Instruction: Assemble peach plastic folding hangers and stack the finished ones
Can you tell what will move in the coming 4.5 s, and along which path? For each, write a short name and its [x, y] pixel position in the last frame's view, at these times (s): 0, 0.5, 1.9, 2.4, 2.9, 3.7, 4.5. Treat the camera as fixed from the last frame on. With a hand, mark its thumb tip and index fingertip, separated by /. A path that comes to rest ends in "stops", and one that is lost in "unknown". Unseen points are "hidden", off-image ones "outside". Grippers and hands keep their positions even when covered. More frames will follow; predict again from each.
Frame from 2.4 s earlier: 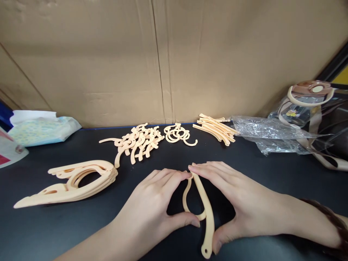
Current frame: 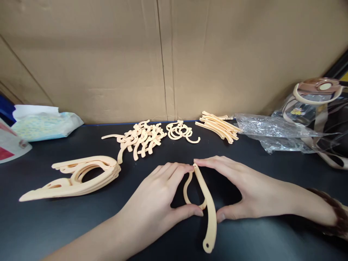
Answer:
peach plastic hanger hook: [186, 193] [184, 184] [186, 183] [191, 199] [197, 197] stops
peach curved hanger arm: [210, 204] [206, 209] [209, 198] [210, 196] [214, 192] [217, 191] [217, 191]
left hand: [202, 211]/[196, 173] [198, 197]/[192, 168] [192, 194]/[195, 165] [204, 218]/[199, 169] [186, 168]/[182, 151] [156, 136]/[154, 139] [148, 126]/[140, 131]
right hand: [217, 224]/[195, 162] [215, 243]/[190, 182] [213, 242]/[192, 164] [209, 226]/[191, 166] [213, 218]/[196, 160] [221, 146]/[220, 138] [241, 133]/[234, 128]

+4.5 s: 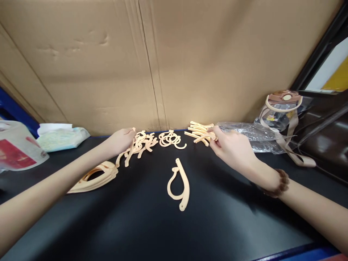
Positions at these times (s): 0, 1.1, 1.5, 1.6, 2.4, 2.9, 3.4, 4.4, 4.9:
peach curved hanger arm: [212, 136] [194, 179] [194, 180] [193, 180] [192, 181] [197, 181] [204, 175] [190, 171] [193, 177]
peach hanger end piece with clip: hidden hidden hidden [135, 148] [161, 170] [160, 180] [159, 174] [159, 197] [155, 190]
peach hanger end piece with clip: hidden hidden hidden hidden [152, 181] [165, 192] [164, 192] [166, 195] hidden
left hand: [142, 136]/[136, 141] [143, 150]/[137, 148] [142, 148]/[133, 144] [142, 152]/[134, 150] [163, 175]/[160, 168] [164, 180]/[166, 166] [161, 182]/[167, 178] [173, 210]/[176, 174] [168, 185]/[171, 187]
right hand: [214, 140]/[210, 135] [195, 177]/[200, 177] [191, 179]/[192, 174] [190, 180]/[190, 175] [185, 188]/[181, 184] [192, 173]/[198, 172] [198, 171]/[205, 175] [190, 176]/[187, 168] [184, 193]/[181, 191]

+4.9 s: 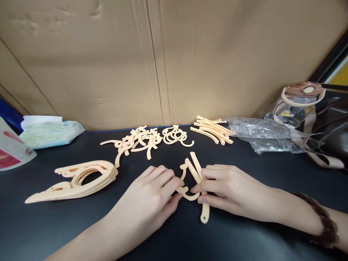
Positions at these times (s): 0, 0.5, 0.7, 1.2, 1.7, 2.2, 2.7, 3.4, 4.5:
peach plastic hanger hook: [183, 186] [184, 168] [206, 153] [215, 169] [251, 167] [226, 159] [239, 155] [246, 152] [211, 170]
peach curved hanger arm: [203, 189] [203, 189] [203, 189] [203, 189] [203, 189] [203, 189] [203, 189] [181, 150] [159, 160]
peach hanger end piece with clip: [164, 196] [159, 188] [160, 194] [167, 178] [179, 196] [175, 202] [166, 196] stops
peach hanger end piece with clip: hidden hidden hidden hidden [165, 196] [150, 206] stops
left hand: [179, 190]/[182, 192] [172, 179]/[180, 170] [168, 165]/[175, 164] [175, 169]/[174, 164] [181, 197]/[194, 192] [187, 204]/[198, 195] [214, 245]/[209, 211] [166, 158]/[170, 160] [139, 143]/[141, 142]
right hand: [199, 200]/[194, 197] [204, 181]/[202, 186] [209, 176]/[206, 177] [216, 159]/[207, 162] [219, 146]/[207, 157] [212, 144]/[203, 152] [220, 137]/[213, 159] [229, 126]/[221, 156] [216, 157]/[205, 166]

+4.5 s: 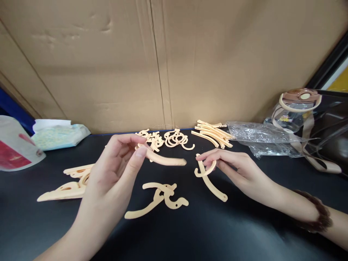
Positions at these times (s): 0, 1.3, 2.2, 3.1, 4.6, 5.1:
peach plastic hanger hook: [209, 170] [200, 175] [218, 179] [165, 141] [171, 151] [162, 148]
peach curved hanger arm: [162, 160] [157, 208] [159, 202] [154, 185] [151, 204] [152, 197]
peach curved hanger arm: [208, 183] [208, 183] [208, 183] [209, 191] [209, 197] [195, 182]
left hand: [144, 145]/[145, 144] [207, 226]/[182, 228] [191, 205]/[186, 209] [169, 158]/[174, 152] [179, 169]/[183, 169] [179, 170]/[176, 165]
right hand: [214, 159]/[205, 167] [197, 191]/[199, 190] [199, 194]/[210, 198] [209, 169]/[209, 174] [217, 202]/[222, 232] [204, 184]/[190, 176]

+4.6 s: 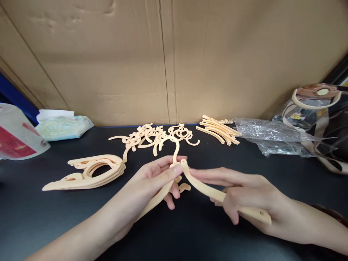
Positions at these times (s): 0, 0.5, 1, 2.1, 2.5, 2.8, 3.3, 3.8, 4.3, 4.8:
peach plastic hanger hook: [177, 146] [168, 143] [187, 152] [202, 170] [206, 175] [211, 179] [198, 159] [207, 108] [219, 106] [272, 128]
peach curved hanger arm: [157, 199] [158, 192] [165, 195] [156, 197] [156, 198] [155, 201] [153, 195] [188, 150] [194, 153] [203, 169]
peach curved hanger arm: [217, 195] [202, 179] [203, 184] [206, 189] [206, 192] [208, 198] [207, 187] [220, 142] [235, 143] hidden
left hand: [187, 165]/[189, 165] [186, 165]/[182, 161] [188, 169]/[194, 175] [194, 192]/[197, 209] [193, 195]/[195, 214] [194, 198]/[195, 221] [189, 179]/[192, 201] [172, 167]/[181, 146] [172, 166]/[180, 154] [190, 188]/[181, 160]
right hand: [227, 200]/[233, 232] [212, 181]/[197, 173] [208, 179]/[212, 183] [210, 185]/[215, 183] [210, 189]/[216, 186] [211, 195]/[218, 191] [208, 181]/[219, 186] [225, 142]/[228, 156] [225, 162]/[220, 139] [220, 169]/[205, 162]

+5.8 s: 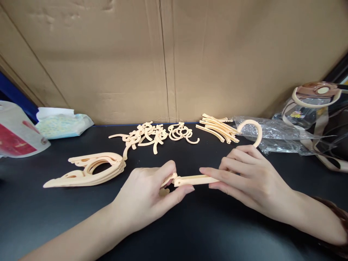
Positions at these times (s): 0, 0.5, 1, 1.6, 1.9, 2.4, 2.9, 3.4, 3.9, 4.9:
peach plastic hanger hook: [257, 129] [253, 129] [241, 133] [233, 138] [229, 141] [228, 141] [227, 142] [222, 150] [224, 148] [227, 144]
peach curved hanger arm: [201, 179] [201, 179] [200, 180] [203, 178] [201, 182] [201, 180] [201, 185] [200, 188] [199, 189] [199, 191]
peach hanger end piece with clip: [166, 181] [167, 180] [167, 180] [165, 186] [167, 185] [164, 185] [167, 190] [167, 190] [168, 191] [169, 194]
left hand: [187, 185]/[167, 189] [189, 186]/[169, 187] [188, 184]/[169, 187] [184, 183]/[165, 193] [187, 185]/[167, 192] [186, 188]/[168, 194] [186, 190]/[169, 199] [187, 195]/[169, 199] [189, 197]/[169, 200] [189, 199]/[174, 202]
right hand: [212, 182]/[202, 171] [213, 183]/[201, 172] [210, 185]/[199, 174] [208, 184]/[200, 178] [210, 189]/[199, 183] [209, 186]/[200, 181] [209, 188]/[201, 186] [210, 194]/[206, 197] [209, 198]/[200, 194] [210, 197]/[198, 190]

